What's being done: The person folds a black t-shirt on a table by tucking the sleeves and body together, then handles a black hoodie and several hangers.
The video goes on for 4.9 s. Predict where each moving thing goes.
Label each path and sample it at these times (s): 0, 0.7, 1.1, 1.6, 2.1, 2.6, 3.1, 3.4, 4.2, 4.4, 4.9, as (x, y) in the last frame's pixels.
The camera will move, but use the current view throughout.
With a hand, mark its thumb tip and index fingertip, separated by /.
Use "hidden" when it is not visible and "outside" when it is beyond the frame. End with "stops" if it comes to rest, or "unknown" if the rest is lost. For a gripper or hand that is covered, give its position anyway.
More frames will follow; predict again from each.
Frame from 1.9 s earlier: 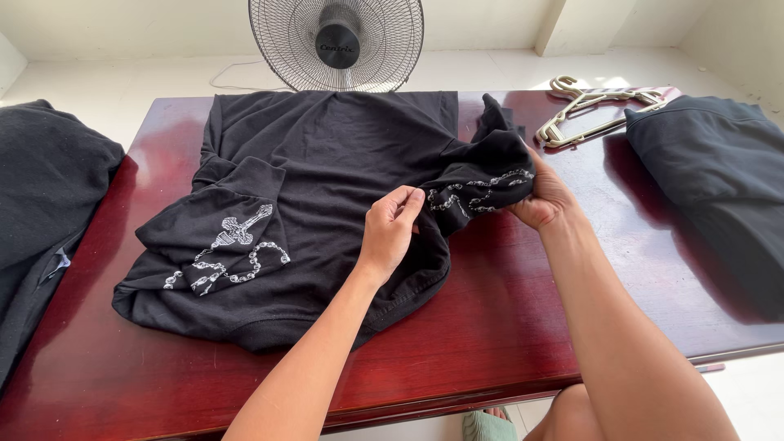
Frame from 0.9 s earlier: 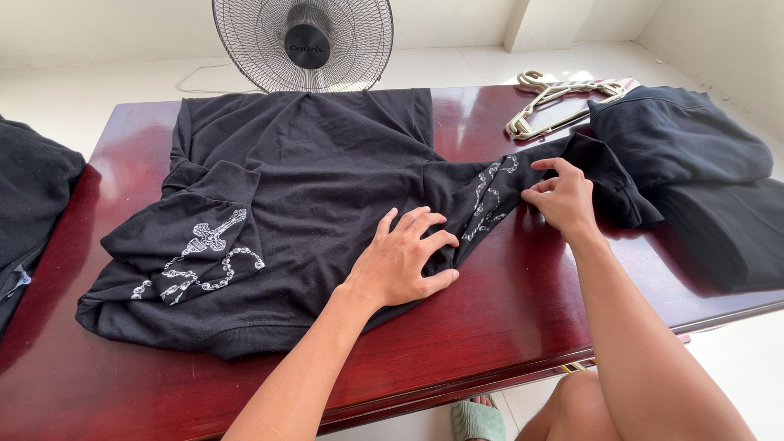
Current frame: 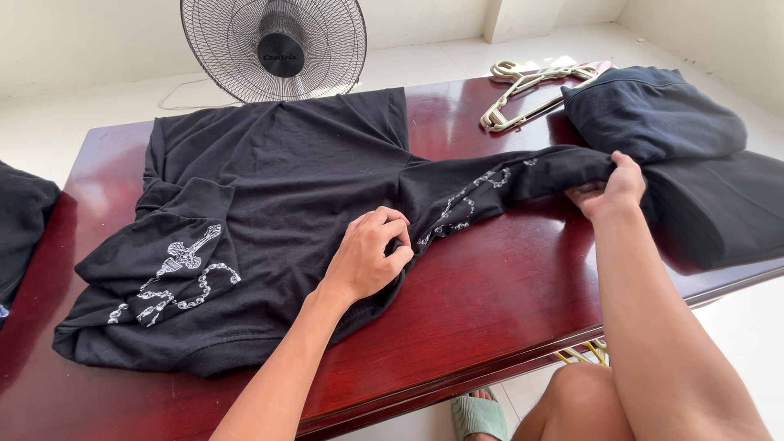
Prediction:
black long-sleeve t-shirt with white print: (276, 223) (278, 218) (295, 195) (299, 206) (302, 214) (300, 229) (295, 231) (299, 231) (292, 228) (293, 231) (299, 229)
left hand: (404, 248)/(401, 249) (438, 214)/(427, 218) (511, 208)/(495, 211) (546, 215)/(531, 167) (365, 101)/(401, 92) (186, 171)/(204, 155) (117, 213)/(135, 208) (91, 187)/(126, 152) (380, 237)/(378, 204) (384, 241)/(382, 205) (301, 201)/(285, 180)
right hand: (628, 143)/(589, 156) (668, 110)/(688, 93) (590, 191)/(588, 185) (645, 108)/(654, 117) outside/(498, 11) (332, 163)/(315, 151) (361, 256)/(342, 221) (363, 254)/(344, 218) (493, 149)/(474, 148) (479, 112)/(454, 114) (354, 253)/(350, 197)

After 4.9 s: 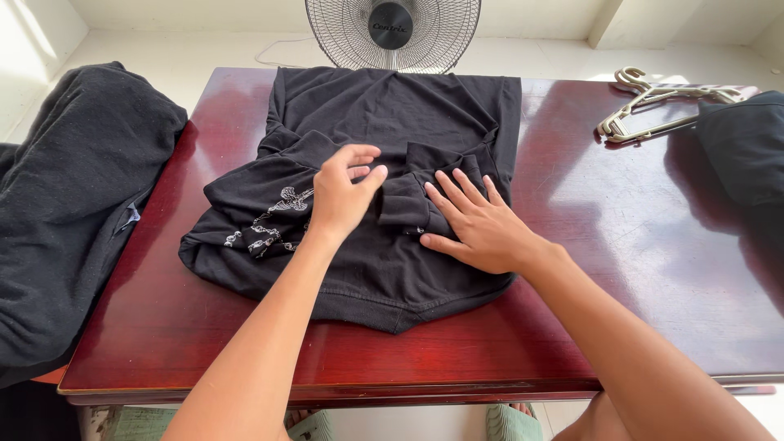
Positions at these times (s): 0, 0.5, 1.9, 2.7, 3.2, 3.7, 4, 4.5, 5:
black long-sleeve t-shirt with white print: (374, 198) (376, 201) (422, 171) (435, 141) (443, 158) (442, 173) (447, 162) (444, 153) (442, 163)
left hand: (382, 171)/(368, 148) (414, 212)/(420, 195) (286, 206)/(302, 182) (308, 125)/(273, 130) (330, 173)/(307, 118) (311, 189)/(309, 167) (301, 163)/(300, 133) (431, 214)/(430, 172) (380, 198)/(363, 159)
right hand: (425, 232)/(429, 175) (435, 259)/(430, 191) (550, 235)/(534, 205) (572, 135)/(568, 141) (579, 161)/(567, 165) (582, 210)/(593, 171) (586, 170)/(587, 150) (431, 216)/(436, 172) (521, 207)/(531, 173)

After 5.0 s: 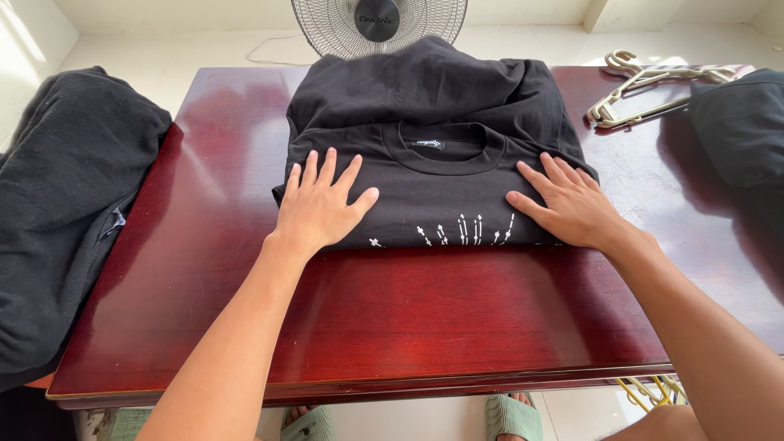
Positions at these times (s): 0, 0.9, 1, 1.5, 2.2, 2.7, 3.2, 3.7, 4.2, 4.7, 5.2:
black long-sleeve t-shirt with white print: (435, 157) (445, 199) (445, 199) (444, 212) (446, 214) (447, 203) (445, 216) (445, 225) (445, 238) (450, 238) (446, 225)
left hand: (373, 195)/(355, 156) (360, 170)/(358, 165) (363, 115)/(365, 117) (352, 104)/(349, 85) (301, 71)/(286, 60) (295, 21)/(290, 34) (285, 173)/(264, 164) (266, 281)/(261, 253) (256, 300)/(255, 285) (326, 243)/(316, 238) (435, 244)/(413, 174)
right hand: (516, 200)/(526, 165) (540, 171)/(538, 158) (537, 119)/(538, 117) (549, 97)/(530, 88) (543, 88)/(558, 80) (584, 57)/(593, 56) (658, 190)/(654, 176) (612, 290)/(608, 265) (619, 252)/(627, 228) (593, 193)/(600, 172) (454, 200)/(460, 156)

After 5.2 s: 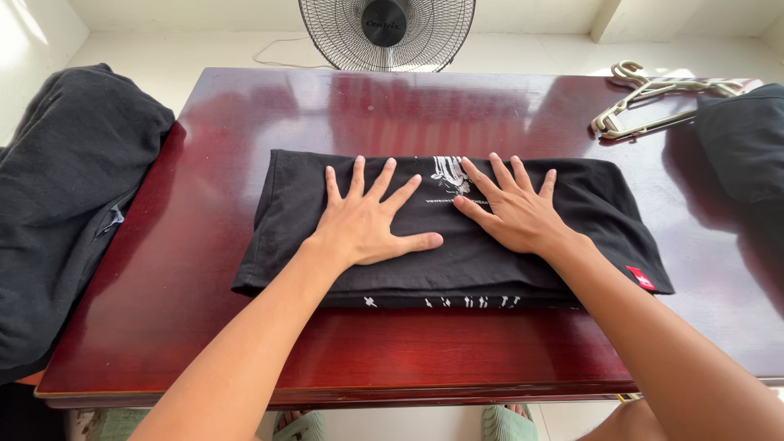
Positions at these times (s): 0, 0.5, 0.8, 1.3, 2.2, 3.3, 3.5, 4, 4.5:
black long-sleeve t-shirt with white print: (451, 230) (443, 199) (444, 199) (454, 207) (440, 205) (445, 201) (453, 207) (462, 213) (490, 204)
left hand: (439, 250)/(418, 177) (394, 172)/(393, 141) (346, 180)/(331, 149) (385, 189)/(374, 155) (381, 193)/(370, 162) (388, 191)/(376, 160) (375, 184)/(360, 156) (316, 225)/(274, 246) (418, 127)/(421, 131)
right hand: (459, 205)/(466, 159) (400, 186)/(412, 145) (456, 193)/(461, 158) (407, 207)/(407, 171) (490, 213)/(509, 169) (538, 157)/(560, 134) (547, 165)/(595, 139) (423, 230)/(436, 183) (478, 151)/(456, 135)

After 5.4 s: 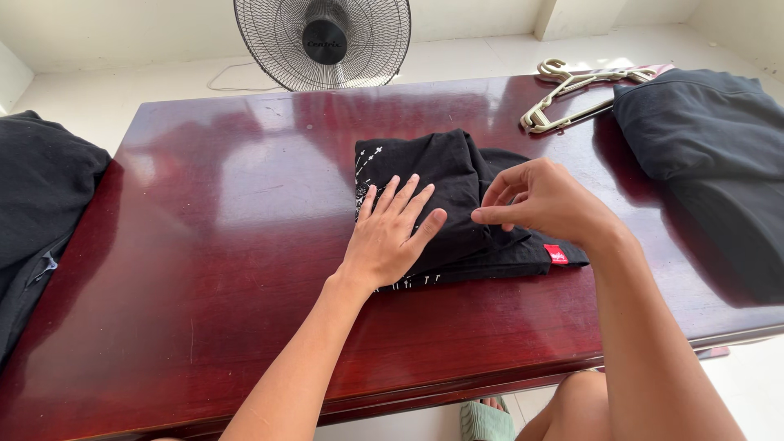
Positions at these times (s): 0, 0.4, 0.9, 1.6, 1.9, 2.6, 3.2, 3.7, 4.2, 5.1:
left hand: (444, 222)/(427, 187) (436, 213)/(429, 188) (432, 212)/(428, 186) (432, 212)/(427, 186) (432, 212)/(426, 187) (430, 212)/(425, 185) (429, 210)/(424, 182) (433, 204)/(425, 187) (434, 189)/(429, 176) (463, 225)/(445, 181)
right hand: (484, 217)/(493, 210) (483, 224)/(467, 192) (475, 232)/(450, 189) (494, 232)/(510, 206) (486, 239)/(480, 211) (476, 234)/(468, 208) (504, 243)/(509, 223) (484, 240)/(478, 234) (479, 246)/(487, 238) (469, 204)/(470, 201)

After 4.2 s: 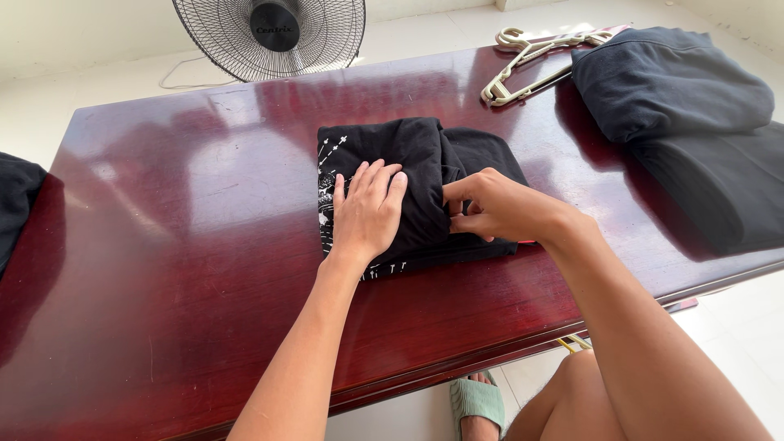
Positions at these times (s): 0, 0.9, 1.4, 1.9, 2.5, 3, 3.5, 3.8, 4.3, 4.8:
black long-sleeve t-shirt with white print: (419, 198) (420, 196) (420, 196) (411, 196) (352, 199) (382, 218) (384, 219) (365, 217) (403, 206) (409, 195)
left hand: (400, 176)/(396, 164) (431, 210)/(412, 167) (446, 238)/(406, 172) (349, 184)/(345, 158) (209, 210)/(225, 198) (198, 250)/(193, 242) (225, 252)/(182, 275) (192, 212)/(200, 208) (399, 236)/(394, 195) (407, 218)/(366, 169)
right hand: (448, 229)/(455, 221) (435, 189)/(436, 185) (428, 195)/(424, 165) (447, 158)/(459, 145) (339, 163)/(338, 154) (247, 248)/(251, 189) (269, 253)/(276, 198) (303, 231)/(308, 178) (416, 139)/(400, 136) (378, 172)/(377, 114)

